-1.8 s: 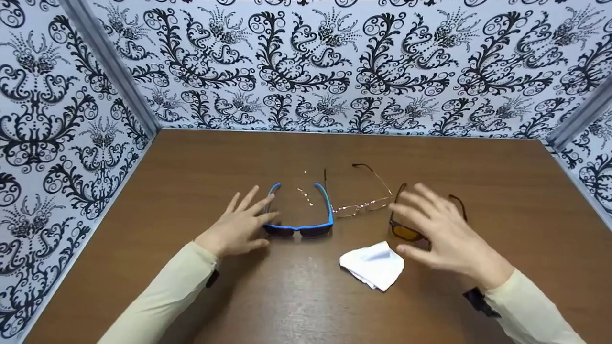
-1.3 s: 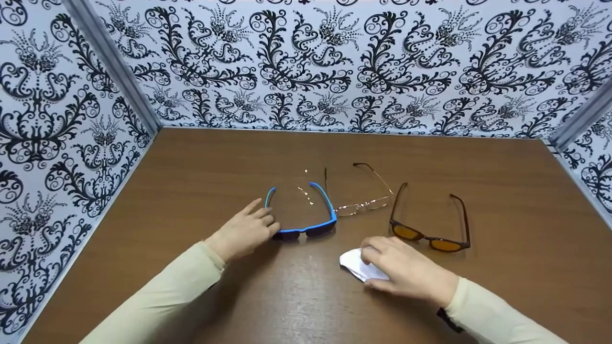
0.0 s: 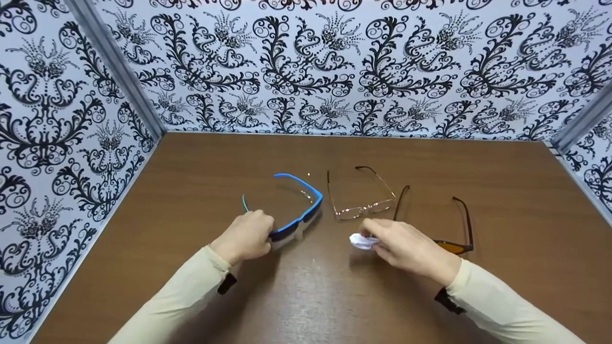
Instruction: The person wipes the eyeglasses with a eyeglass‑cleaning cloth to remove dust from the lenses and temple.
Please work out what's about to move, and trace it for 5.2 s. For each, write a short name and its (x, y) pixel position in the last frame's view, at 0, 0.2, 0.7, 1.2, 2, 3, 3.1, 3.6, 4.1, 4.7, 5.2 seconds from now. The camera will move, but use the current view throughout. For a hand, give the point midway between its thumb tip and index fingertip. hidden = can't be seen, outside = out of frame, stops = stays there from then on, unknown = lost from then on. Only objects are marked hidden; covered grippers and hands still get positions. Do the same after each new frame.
blue-framed sunglasses: (299, 221) (298, 209) (336, 188) (356, 184) (358, 185) (355, 178) (359, 184) (358, 179) (360, 182) (361, 186) (361, 201)
white cleaning cloth: (363, 241) (361, 232) (359, 204) (360, 200) (354, 198) (364, 210) (372, 199) (359, 218) (348, 214) (348, 207) (367, 195)
left hand: (264, 242) (265, 235) (313, 223) (336, 225) (342, 220) (342, 216) (344, 221) (342, 218) (341, 221) (337, 225) (342, 226)
right hand: (370, 244) (367, 235) (362, 209) (358, 201) (356, 204) (364, 214) (370, 204) (367, 220) (357, 218) (355, 211) (368, 202)

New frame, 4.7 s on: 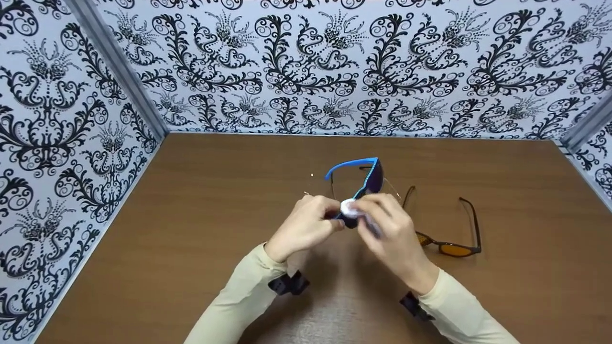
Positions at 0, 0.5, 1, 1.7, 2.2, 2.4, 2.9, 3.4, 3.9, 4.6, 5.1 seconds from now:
blue-framed sunglasses: (365, 188) (366, 203) (362, 188) (372, 208) (370, 209) (373, 214) (367, 206) (366, 199) (365, 198) (368, 200) (370, 205)
white cleaning cloth: (352, 209) (372, 197) (369, 215) (396, 190) (399, 204) (395, 191) (395, 201) (387, 202) (378, 195) (380, 194) (395, 193)
left hand: (341, 228) (346, 229) (341, 226) (344, 244) (340, 244) (343, 247) (338, 239) (338, 231) (345, 227) (343, 229) (342, 236)
right hand: (359, 213) (373, 204) (373, 220) (397, 190) (400, 201) (397, 195) (397, 202) (390, 203) (384, 197) (385, 197) (396, 190)

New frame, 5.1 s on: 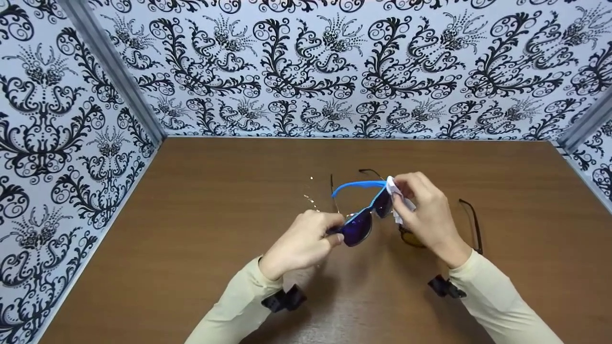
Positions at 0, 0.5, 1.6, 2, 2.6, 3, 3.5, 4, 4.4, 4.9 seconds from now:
blue-framed sunglasses: (371, 208) (370, 205) (370, 189) (369, 183) (368, 190) (359, 192) (342, 193) (348, 197) (349, 196) (355, 196)
white cleaning cloth: (396, 196) (394, 203) (377, 231) (376, 221) (364, 207) (362, 205) (353, 207) (345, 215) (344, 201) (338, 213)
left hand: (343, 240) (344, 238) (348, 227) (351, 225) (337, 220) (330, 220) (316, 217) (321, 219) (332, 226) (335, 229)
right hand: (397, 193) (394, 202) (387, 227) (386, 224) (370, 208) (368, 207) (359, 212) (350, 218) (351, 204) (340, 216)

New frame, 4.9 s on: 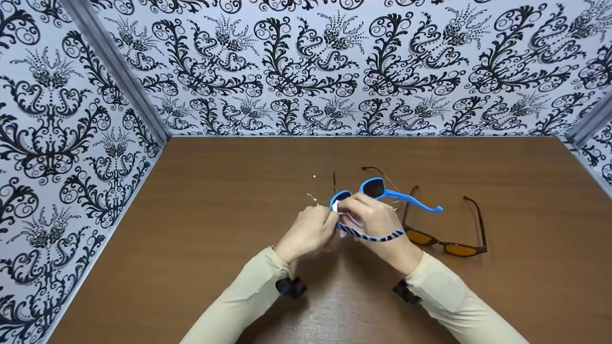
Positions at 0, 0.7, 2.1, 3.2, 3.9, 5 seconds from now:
blue-framed sunglasses: (357, 194) (364, 194) (367, 191) (380, 192) (374, 196) (376, 203)
white cleaning cloth: (339, 211) (346, 213) (359, 208) (364, 207) (367, 212) (395, 206)
left hand: (337, 227) (340, 230) (347, 228) (355, 226) (347, 228) (350, 234)
right hand: (342, 214) (346, 217) (361, 209) (367, 213) (372, 212) (403, 196)

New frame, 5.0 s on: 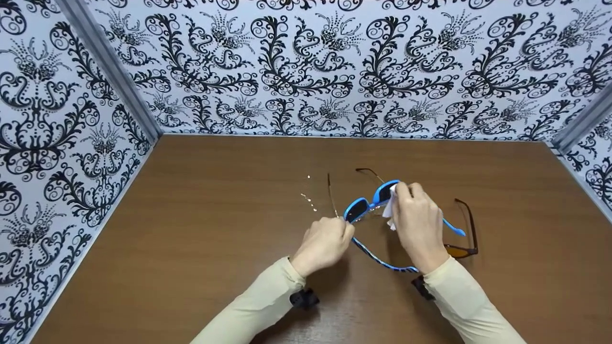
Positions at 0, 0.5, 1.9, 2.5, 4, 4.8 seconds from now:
blue-framed sunglasses: (371, 204) (371, 203) (371, 206) (373, 207) (376, 203) (356, 185)
white cleaning cloth: (390, 207) (382, 218) (384, 215) (383, 210) (396, 199) (377, 209)
left hand: (345, 235) (344, 235) (343, 241) (344, 241) (350, 238) (332, 217)
right hand: (397, 198) (387, 206) (390, 203) (389, 201) (409, 192) (393, 200)

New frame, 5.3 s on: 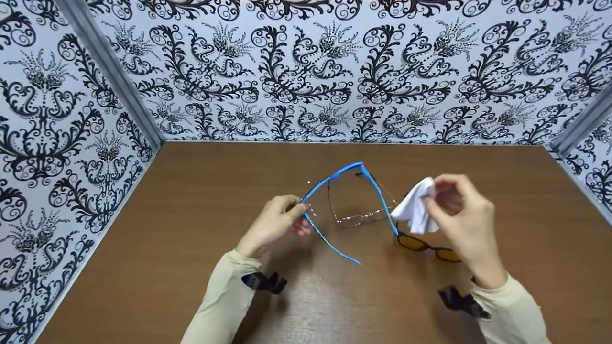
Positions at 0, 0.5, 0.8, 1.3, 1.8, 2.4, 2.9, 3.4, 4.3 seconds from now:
blue-framed sunglasses: (332, 177) (336, 180) (342, 185) (360, 193) (347, 172) (350, 178) (357, 192) (351, 181) (339, 171)
white cleaning cloth: (416, 206) (396, 226) (395, 221) (404, 203) (399, 225) (398, 221) (401, 206) (400, 217) (381, 242)
left hand: (311, 215) (316, 217) (319, 222) (334, 223) (320, 204) (322, 210) (326, 220) (322, 210) (315, 203)
right hand: (430, 195) (403, 215) (399, 208) (407, 190) (405, 215) (406, 208) (409, 191) (408, 205) (395, 233)

